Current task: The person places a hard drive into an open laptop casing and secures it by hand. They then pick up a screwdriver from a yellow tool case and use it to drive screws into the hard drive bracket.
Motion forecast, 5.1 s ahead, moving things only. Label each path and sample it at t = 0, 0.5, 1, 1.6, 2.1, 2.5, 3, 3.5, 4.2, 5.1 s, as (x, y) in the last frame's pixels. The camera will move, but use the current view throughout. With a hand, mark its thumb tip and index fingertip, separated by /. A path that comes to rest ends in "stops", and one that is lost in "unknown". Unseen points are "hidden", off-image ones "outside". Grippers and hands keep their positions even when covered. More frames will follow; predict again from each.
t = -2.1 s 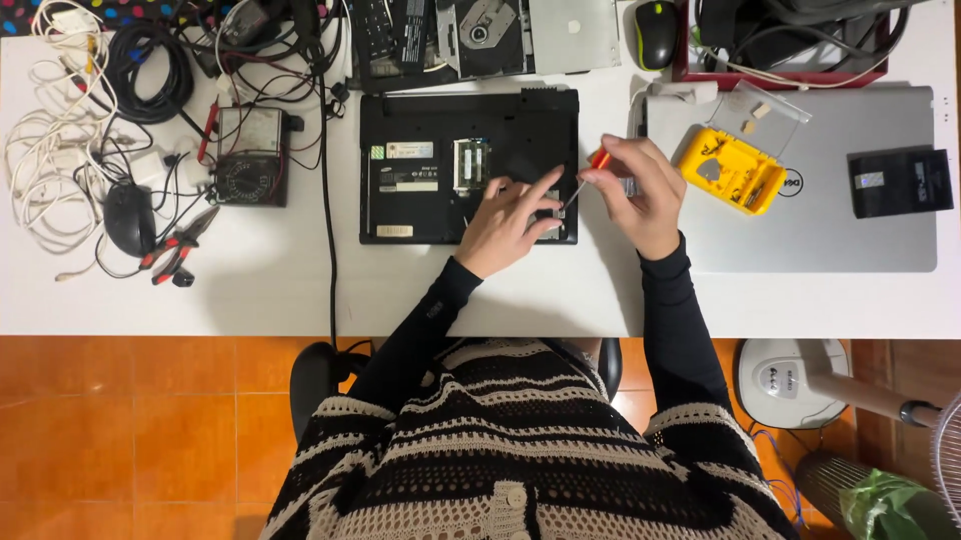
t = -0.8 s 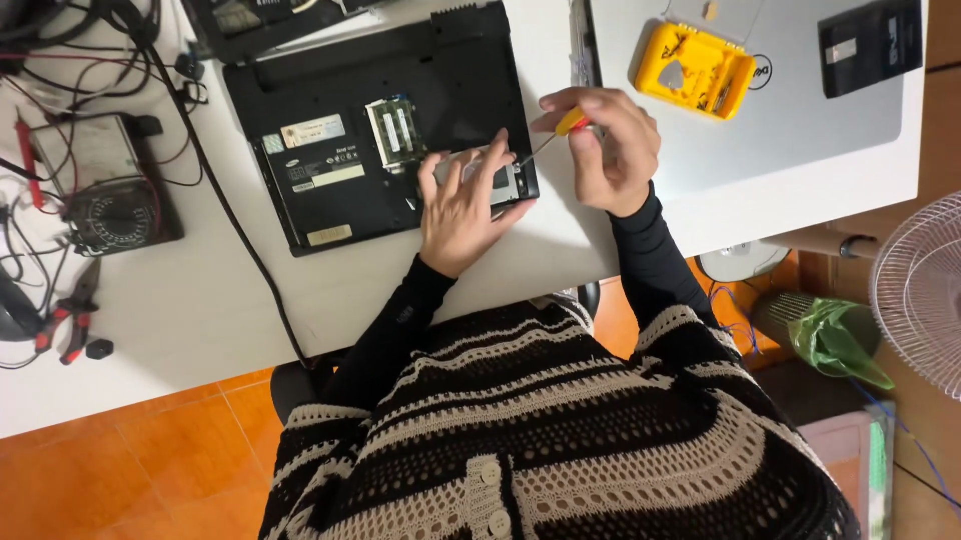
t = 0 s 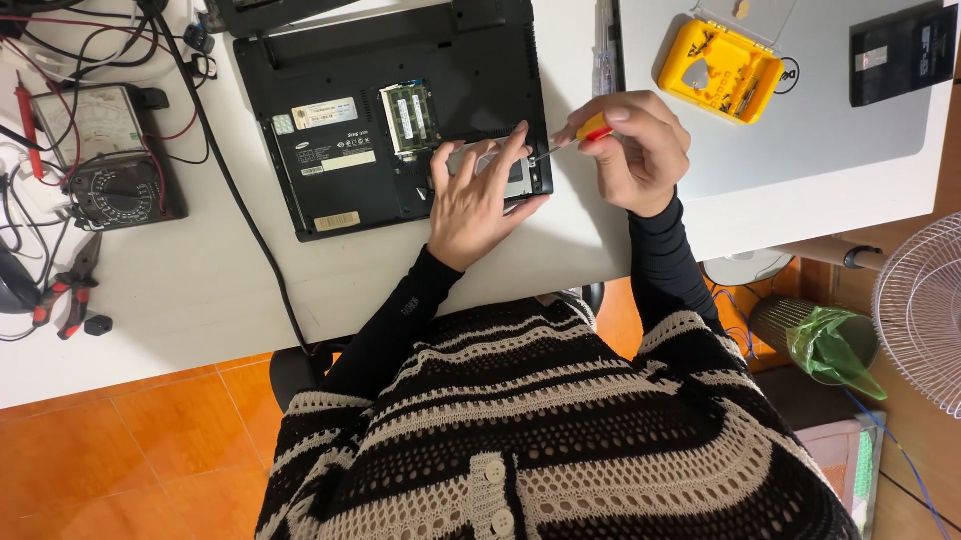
screwdriver with yellow and red handle: (578, 138) (566, 140) (587, 153) (599, 157) (602, 156) (608, 140) (612, 147) (601, 168) (593, 176) (597, 166)
left hand: (544, 197)/(517, 122) (548, 195)/(518, 123) (552, 205)/(523, 132) (371, 178)/(354, 154) (372, 175)/(361, 154) (383, 174)/(373, 154) (382, 166)/(374, 146) (379, 173)/(371, 153) (377, 179)/(369, 159) (377, 174)/(367, 151)
right hand: (586, 144)/(604, 106) (571, 150)/(601, 123) (584, 151)/(617, 123) (622, 155)/(632, 124) (629, 150)/(639, 120) (636, 132)/(636, 102) (633, 148)/(642, 122) (601, 177)/(621, 149) (593, 169)/(625, 153) (619, 165)/(624, 141)

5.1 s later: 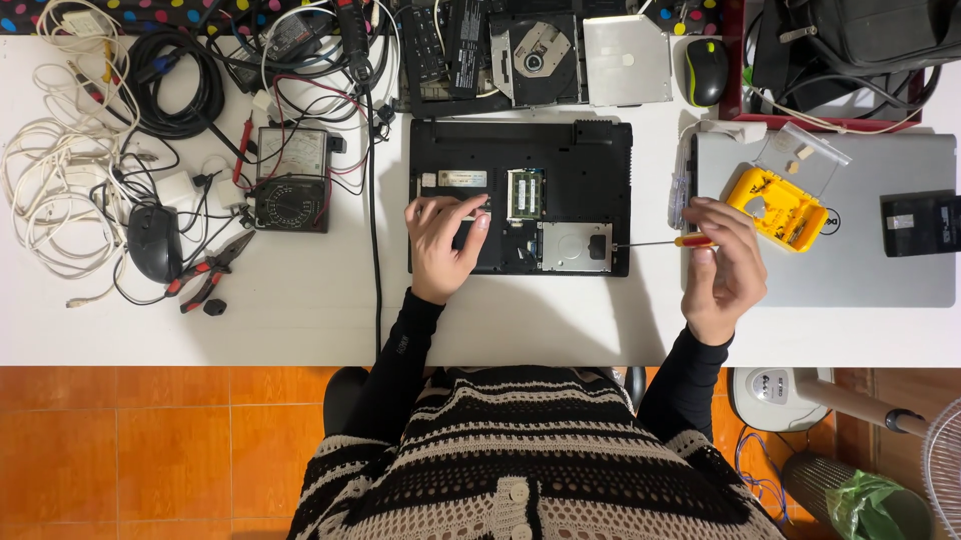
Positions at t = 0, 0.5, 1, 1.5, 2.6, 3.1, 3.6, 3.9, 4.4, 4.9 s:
left hand: (485, 217)/(484, 199) (486, 217)/(484, 198) (487, 218)/(485, 199) (489, 219)/(489, 202) (532, 272)/(527, 204) (532, 273)/(524, 202) (528, 281)/(522, 208) stops
right hand: (692, 244)/(700, 226) (677, 241)/(697, 222) (671, 244)/(700, 228) (686, 233)/(701, 210) (683, 234)/(700, 209) (672, 244)/(699, 222) (671, 246)/(689, 226) (661, 249)/(683, 233) stops

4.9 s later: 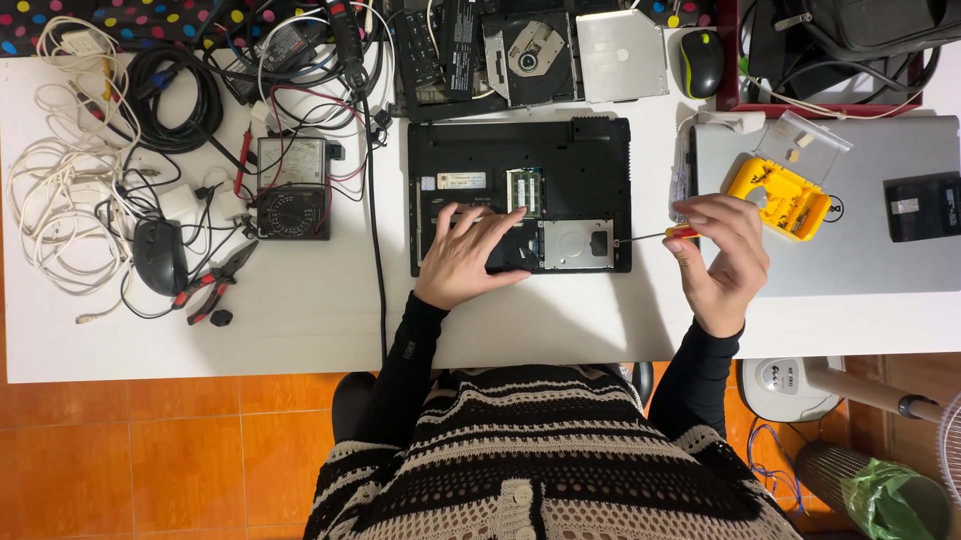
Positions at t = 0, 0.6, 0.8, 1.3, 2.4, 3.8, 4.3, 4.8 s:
screwdriver with yellow and red handle: (665, 234) (668, 236) (667, 236) (666, 239) (669, 241) (678, 231) (674, 230) (746, 191)
left hand: (527, 279)/(519, 208) (528, 279)/(519, 208) (527, 278)/(518, 208) (527, 279)/(518, 211) (525, 276)/(518, 226) stops
right hand: (661, 234)/(689, 219) (662, 234)/(698, 223) (662, 236)/(699, 224) (662, 240)/(695, 224) (666, 244)/(697, 226) (673, 237)/(701, 218) (680, 228)/(696, 214) (777, 203)/(809, 200)

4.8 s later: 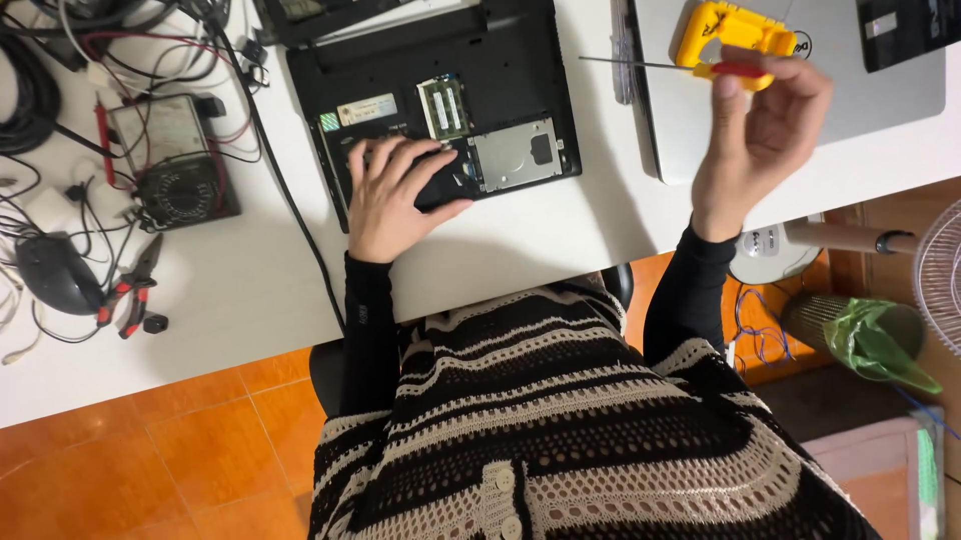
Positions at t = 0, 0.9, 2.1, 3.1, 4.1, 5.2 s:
screwdriver with yellow and red handle: (688, 67) (595, 108) (579, 122) stops
left hand: (471, 209)/(449, 157) (472, 210)/(453, 160) (468, 200)/(452, 171) (466, 188)/(458, 173) (458, 229)/(442, 200) (460, 231)/(443, 200)
right hand: (727, 74)/(764, 64) (609, 140)/(615, 127) (473, 192)/(478, 178) (479, 182)/(485, 171) (477, 196)/(481, 187) (478, 196)/(484, 187)

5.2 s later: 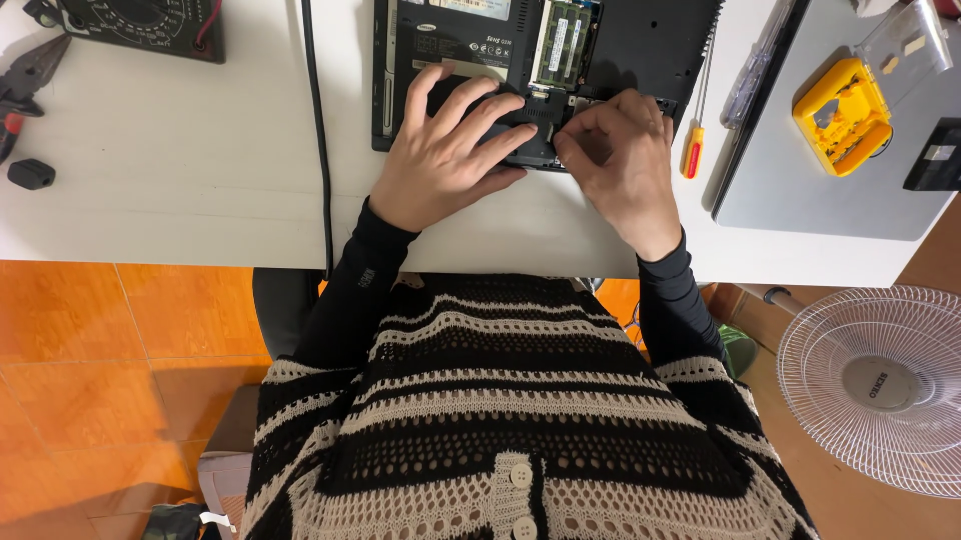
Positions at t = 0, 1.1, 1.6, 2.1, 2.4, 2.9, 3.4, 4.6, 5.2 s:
left hand: (519, 175)/(523, 131) (522, 174)/(522, 131) (521, 178)/(531, 135) (522, 183)/(537, 156) (526, 183)/(538, 159) (528, 184)/(543, 157) (528, 172)/(536, 146) (506, 161)/(532, 148) (509, 159)/(529, 146)

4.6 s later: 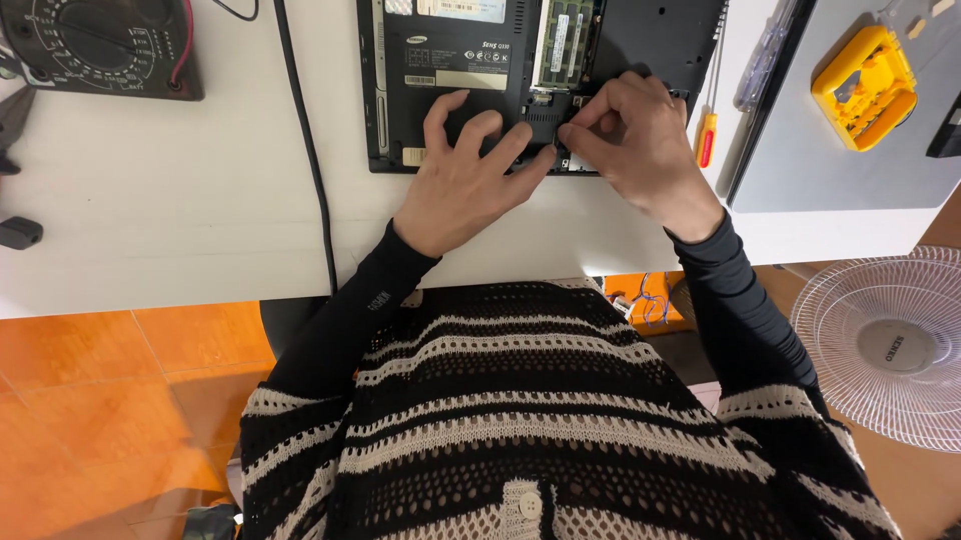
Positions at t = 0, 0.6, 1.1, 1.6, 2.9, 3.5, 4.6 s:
left hand: (514, 168)/(541, 153) (517, 166)/(539, 152) (534, 171)/(527, 139) (530, 170)/(528, 140) (488, 208)/(456, 167) (551, 212)/(556, 155) (518, 178)/(531, 144)
right hand: (566, 137)/(581, 138) (564, 131)/(579, 133) (562, 143)/(576, 141) (562, 140)/(576, 139) (534, 135)/(549, 127) (610, 139)/(620, 118) (637, 174)/(644, 173)

